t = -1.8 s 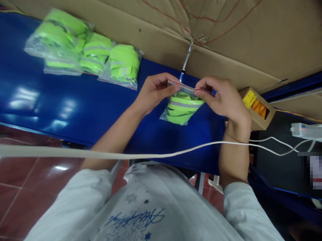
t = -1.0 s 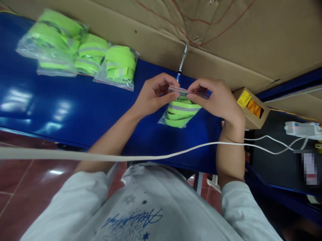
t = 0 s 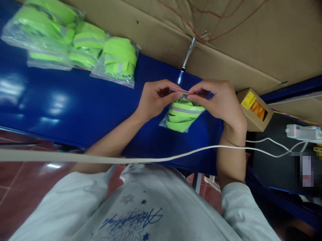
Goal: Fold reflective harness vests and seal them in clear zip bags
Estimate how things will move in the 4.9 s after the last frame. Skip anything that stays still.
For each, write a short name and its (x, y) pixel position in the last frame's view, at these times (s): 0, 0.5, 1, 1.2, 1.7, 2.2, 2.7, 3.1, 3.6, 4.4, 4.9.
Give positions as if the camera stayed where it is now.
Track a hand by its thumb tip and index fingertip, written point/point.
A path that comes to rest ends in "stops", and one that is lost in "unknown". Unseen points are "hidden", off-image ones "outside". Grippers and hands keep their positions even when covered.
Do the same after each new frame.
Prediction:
neon reflective vest in a clear zip bag: (182, 113) (183, 113) (183, 114) (182, 114) (181, 110) (179, 111) (179, 112) (180, 115) (175, 114) (174, 111) (176, 108)
left hand: (186, 96)/(183, 93) (185, 96)/(183, 92) (185, 96)/(181, 93) (185, 97)/(182, 95) (183, 92)/(179, 90) (181, 92)/(177, 92) (184, 97)/(181, 95) (180, 95)/(184, 93) (182, 96)/(178, 94) (172, 89)/(176, 89) (170, 88)/(174, 86)
right hand: (187, 97)/(187, 97) (185, 97)/(187, 97) (184, 96)/(186, 99) (184, 98)/(185, 100) (194, 95)/(194, 98) (188, 97)/(189, 100) (184, 99)/(186, 101) (188, 103)/(190, 99) (185, 99)/(188, 99) (191, 97)/(190, 95) (195, 92)/(194, 90)

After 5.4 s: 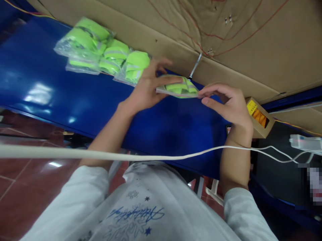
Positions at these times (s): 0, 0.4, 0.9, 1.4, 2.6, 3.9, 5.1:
neon reflective vest in a clear zip bag: (180, 88) (117, 50) (112, 56) stops
left hand: (175, 96)/(182, 80) (118, 59)/(116, 38) (103, 64)/(106, 49) (135, 80)/(135, 70) (109, 78)/(109, 75) (181, 123)/(186, 109) (183, 129)/(193, 112)
right hand: (201, 99)/(198, 95) (179, 104)/(177, 105) (174, 103)/(172, 104) (174, 103)/(172, 105) (174, 103)/(171, 105) (181, 117)/(179, 108) (184, 117)/(188, 103)

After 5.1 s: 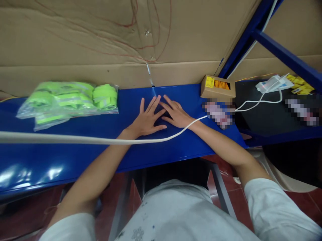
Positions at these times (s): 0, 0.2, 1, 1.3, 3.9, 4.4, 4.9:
neon reflective harness vest: (105, 97) (105, 97) (105, 97) (105, 97) (105, 97) (111, 95) (131, 83)
clear zip bag: (106, 100) (106, 100) (106, 100) (106, 100) (106, 100) (113, 98) (131, 84)
left hand: (167, 126)/(168, 108) (167, 127)/(169, 105) (169, 128)/(163, 121) (168, 127)/(163, 120) (170, 84)/(168, 87) (131, 100)/(120, 90) (131, 90)/(128, 82)
right hand: (163, 116)/(159, 104) (163, 112)/(159, 94) (164, 118)/(158, 111) (164, 117)/(157, 108) (167, 93)/(168, 93) (159, 97)/(161, 95) (153, 90)/(154, 79)

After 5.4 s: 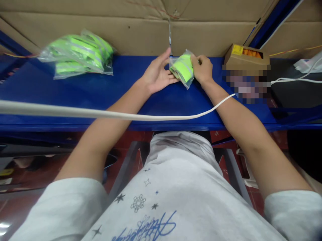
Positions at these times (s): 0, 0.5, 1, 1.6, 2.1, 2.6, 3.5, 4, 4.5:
neon reflective harness vest: (183, 69) (188, 69) (180, 69) (184, 67) (188, 68) (189, 67) (121, 57) (170, 78) (172, 79)
clear zip bag: (183, 69) (188, 69) (181, 70) (184, 68) (188, 69) (189, 69) (205, 54) (215, 45) (214, 50)
left hand: (173, 52)/(179, 63) (182, 76)/(177, 73) (178, 70)/(173, 57) (178, 73)/(181, 69) (179, 81)/(184, 69) (174, 72)/(177, 72) (100, 22)/(111, 34) (178, 72)/(179, 71) (178, 72)/(179, 72)
right hand: (191, 56)/(192, 65) (196, 54)/(198, 59) (174, 67)/(180, 72) (182, 68)/(181, 70) (196, 59)/(195, 60) (199, 62)/(199, 64) unknown

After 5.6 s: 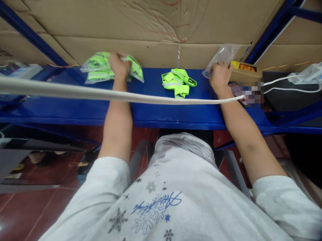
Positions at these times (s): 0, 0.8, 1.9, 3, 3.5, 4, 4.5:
neon reflective vest in a clear zip bag: hidden (180, 68) (184, 68) (185, 65) (184, 74) (176, 68) (181, 71)
clear zip bag: (222, 59) (216, 68) stops
right hand: (214, 72)/(210, 74) (185, 74)/(185, 74) (182, 72)/(187, 78) (191, 69)/(190, 78) (192, 67)/(193, 70) (188, 62)/(191, 67) (195, 62)/(197, 64)

